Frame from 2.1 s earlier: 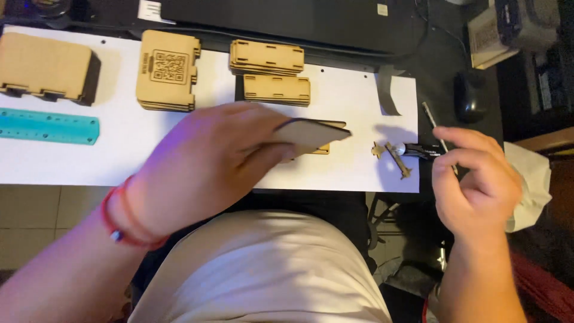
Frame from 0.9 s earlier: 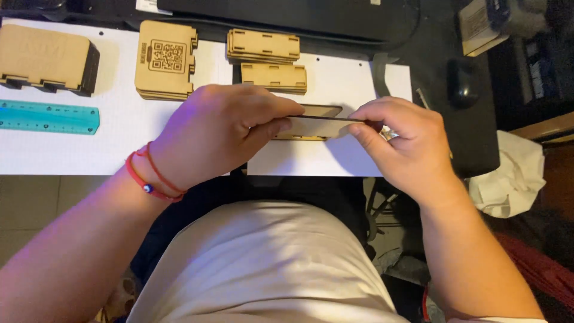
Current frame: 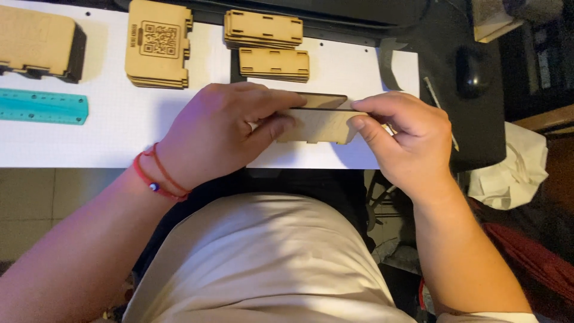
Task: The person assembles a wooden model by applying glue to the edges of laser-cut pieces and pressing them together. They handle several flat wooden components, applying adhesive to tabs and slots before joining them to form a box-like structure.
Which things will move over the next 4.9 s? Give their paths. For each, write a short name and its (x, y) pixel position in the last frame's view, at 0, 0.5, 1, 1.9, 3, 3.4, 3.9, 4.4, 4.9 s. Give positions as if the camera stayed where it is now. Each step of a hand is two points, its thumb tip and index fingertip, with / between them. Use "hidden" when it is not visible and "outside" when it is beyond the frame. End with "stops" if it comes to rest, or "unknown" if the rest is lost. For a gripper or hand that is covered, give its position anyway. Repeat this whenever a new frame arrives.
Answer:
wooden panel engraved KM 656: (317, 124) (316, 117) (327, 121) (328, 119) (327, 124) stops
black and red UNIPOX glue tube: (427, 127) (425, 129) (422, 126) (403, 144) (404, 153) (411, 159) (418, 156) (414, 164) (420, 153)
left hand: (290, 121)/(306, 103) (304, 134)/(302, 119) (315, 135)/(317, 119) (312, 140)/(316, 110) (315, 141)/(326, 115) (316, 145)/(330, 114) (317, 146)/(332, 117) (318, 146)/(334, 117) (315, 145)/(329, 117)
right hand: (350, 118)/(354, 109) (420, 139)/(416, 112) (421, 137)/(417, 117) (407, 149)/(406, 125) (415, 160)/(404, 134) (417, 166)/(394, 141) (409, 175)/(394, 136) (404, 182)/(389, 144) (410, 176)/(394, 139)

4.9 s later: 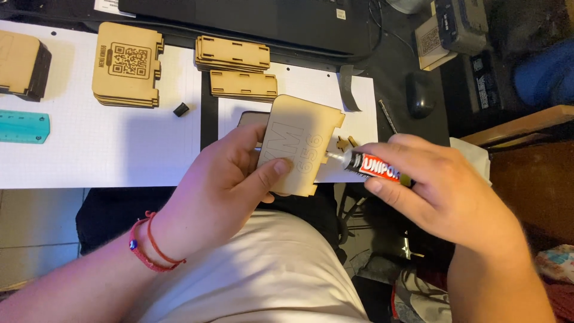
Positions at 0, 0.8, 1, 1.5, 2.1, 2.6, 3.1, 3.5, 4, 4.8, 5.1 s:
wooden panel engraved KM 656: (298, 145) (300, 152) (297, 151) (298, 154) (298, 159) (297, 160) (296, 162) (298, 164) (297, 164) (293, 155) (292, 151)
black and red UNIPOX glue tube: (377, 167) (387, 157) (394, 159) (393, 153) (403, 143) (389, 157) (402, 150) (390, 159) (395, 152) (374, 193) (352, 207)
left hand: (286, 162)/(298, 137) (286, 167)/(302, 144) (285, 166)/(302, 143) (286, 169)/(301, 153) (286, 172)/(305, 156) (284, 172)/(304, 152) (283, 174)/(305, 157) (284, 175)/(303, 163) (284, 176)/(303, 162) (279, 170)/(297, 149) (278, 165)/(295, 145)
right hand: (370, 187)/(356, 156) (382, 176)/(370, 146) (389, 176)/(375, 144) (388, 167)/(381, 133) (391, 155)/(391, 119) (385, 159)/(386, 127) (393, 157)/(396, 123) (384, 164)/(385, 133) (387, 157)/(387, 125) (370, 193)/(372, 161) (349, 212)/(348, 180)

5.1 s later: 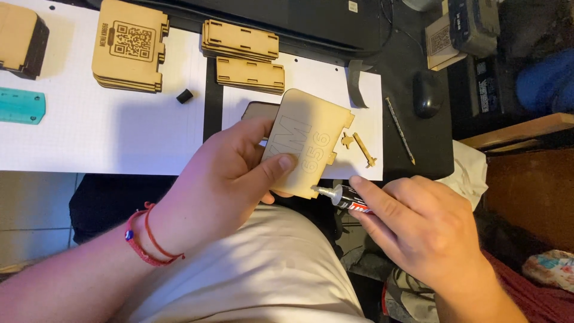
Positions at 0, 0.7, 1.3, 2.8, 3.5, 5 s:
left hand: (291, 157)/(307, 137) (287, 153)/(304, 133) (288, 153)/(305, 130) (284, 157)/(299, 135) (282, 159)/(297, 136) (282, 161)/(295, 138)

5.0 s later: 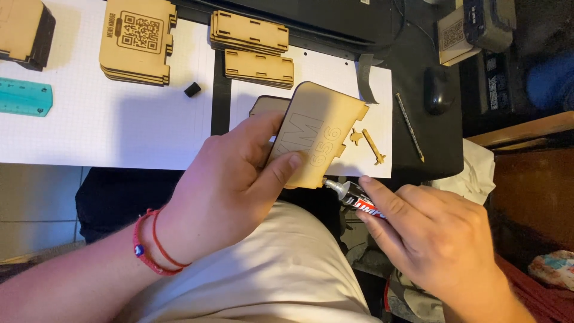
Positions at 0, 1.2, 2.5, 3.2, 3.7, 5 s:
wooden panel engraved KM 656: (316, 135) (316, 135) (284, 92) (310, 111) (305, 118) (289, 124)
black and red UNIPOX glue tube: (369, 205) (365, 211) (411, 135) (395, 137) hidden hidden
left hand: (292, 157)/(305, 134) (293, 156)/(308, 130) (254, 107)/(272, 77) (288, 111)/(297, 98) (284, 110)/(299, 103) (258, 117)/(284, 109)
right hand: (362, 214)/(368, 176) (363, 222)/(360, 185) (404, 138)/(406, 127) (406, 138)/(407, 117) (342, 117)/(340, 111) (329, 119)/(324, 120)

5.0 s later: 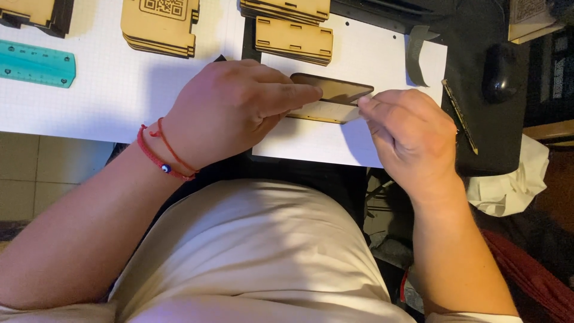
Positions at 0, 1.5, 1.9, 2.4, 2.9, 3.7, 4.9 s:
wooden panel engraved KM 656: (321, 109) (349, 79) (282, 49) (285, 52) outside (390, 23) (370, 25)
black and red UNIPOX glue tube: hidden (440, 127) (440, 127) (452, 139) (403, 169) (363, 118) (368, 123)
left hand: (287, 99)/(317, 92) (296, 79)/(316, 65) (225, 67)/(215, 46) (222, 48)/(222, 38) (336, 11)/outside (345, 74)/(391, 12) (336, 61)/(368, 15)
right hand: (368, 105)/(362, 107) (448, 118)/(457, 101) (443, 140)/(452, 119) (444, 147)/(458, 131) (419, 178)/(442, 169) (374, 129)/(394, 123) (362, 125)/(367, 123)

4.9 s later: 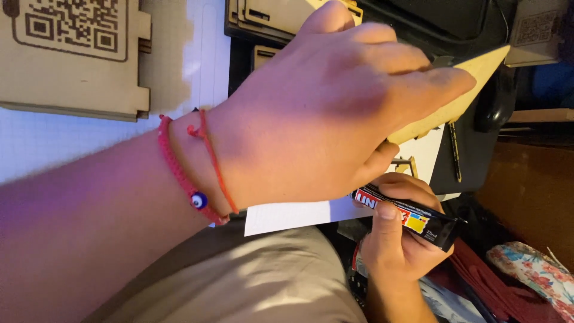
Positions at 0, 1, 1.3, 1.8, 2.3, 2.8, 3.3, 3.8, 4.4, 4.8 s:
black and red UNIPOX glue tube: (404, 214) (404, 215) (418, 218) (416, 214) (422, 222) (413, 217) (422, 220) (376, 227) (391, 223) (377, 226)
left hand: (371, 130)/(444, 93) (366, 126)/(445, 92) (368, 140)/(437, 99) (371, 138)/(432, 103) (371, 131)/(431, 100) (372, 140)/(434, 101) (376, 131)/(439, 95) (364, 139)/(435, 96) (367, 140)/(432, 99) (369, 131)/(438, 92)
right hand: (386, 203)/(387, 191) (384, 203)/(384, 191) (405, 205)/(406, 197) (400, 202)/(400, 194) (404, 208)/(405, 200) (394, 209)/(397, 196) (404, 207)/(408, 199) (347, 207)/(354, 196) (361, 202)/(368, 192) (348, 207)/(354, 194)

